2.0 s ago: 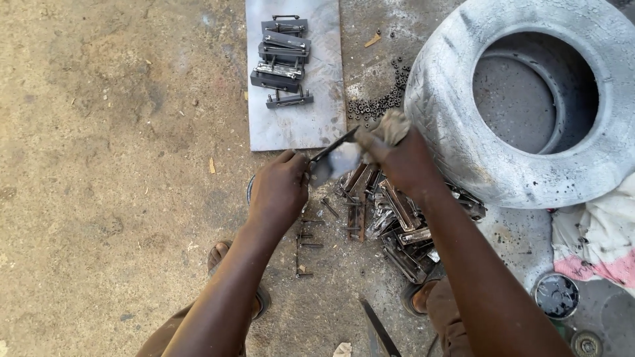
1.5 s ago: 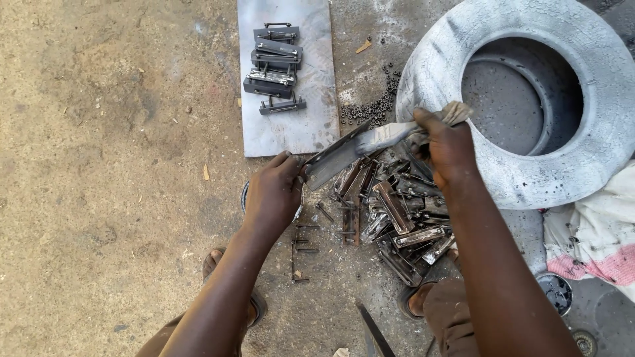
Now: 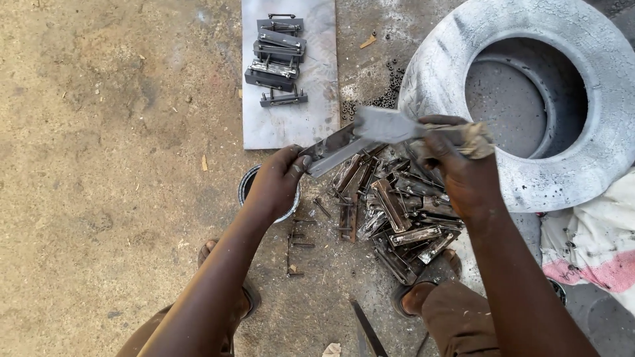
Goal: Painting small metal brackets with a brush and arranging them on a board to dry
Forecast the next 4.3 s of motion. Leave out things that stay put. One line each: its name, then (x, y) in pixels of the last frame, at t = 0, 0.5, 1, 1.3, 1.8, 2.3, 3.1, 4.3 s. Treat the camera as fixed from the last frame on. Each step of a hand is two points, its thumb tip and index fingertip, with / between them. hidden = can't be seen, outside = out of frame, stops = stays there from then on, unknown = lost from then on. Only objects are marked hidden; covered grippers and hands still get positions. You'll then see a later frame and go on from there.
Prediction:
paintbrush with rag around its handle: (415, 130) (401, 133) (421, 124) (393, 134) (419, 128) (440, 128) (368, 145) (404, 132)
left hand: (305, 158)/(308, 158) (299, 153)/(307, 158) (294, 149)/(303, 154) (299, 153)/(306, 156) (299, 150)/(307, 161) (295, 149)/(300, 162) (302, 152)/(308, 162) (296, 144)/(302, 153)
right hand: (424, 132)/(422, 127) (393, 137)/(393, 143) (422, 120)/(428, 113) (394, 133)/(388, 134) (422, 124)/(418, 138) (444, 137)/(439, 125) (369, 145)/(367, 138) (401, 134)/(401, 135)

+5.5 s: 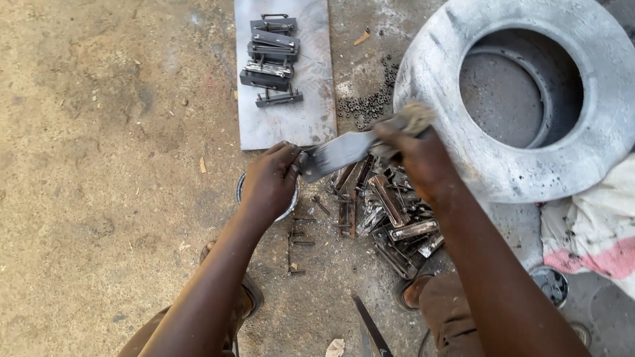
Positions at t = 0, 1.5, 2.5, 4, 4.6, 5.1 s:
grey metal angle bracket with holes: (332, 157) (305, 124) (288, 100) (302, 105) (288, 114) hidden
paintbrush with rag around its handle: (369, 142) (426, 99) (397, 102) (358, 111) (425, 103) (310, 168)
left hand: (301, 154)/(305, 160) (276, 160)/(274, 161) (272, 155)/(266, 155) (280, 152)/(274, 161) (264, 140)/(270, 144) (291, 166)/(303, 170)
right hand: (372, 124)/(379, 129) (425, 94)/(428, 89) (412, 97)/(407, 105) (373, 110)/(374, 102) (431, 79)/(433, 83) (316, 168)/(304, 169)

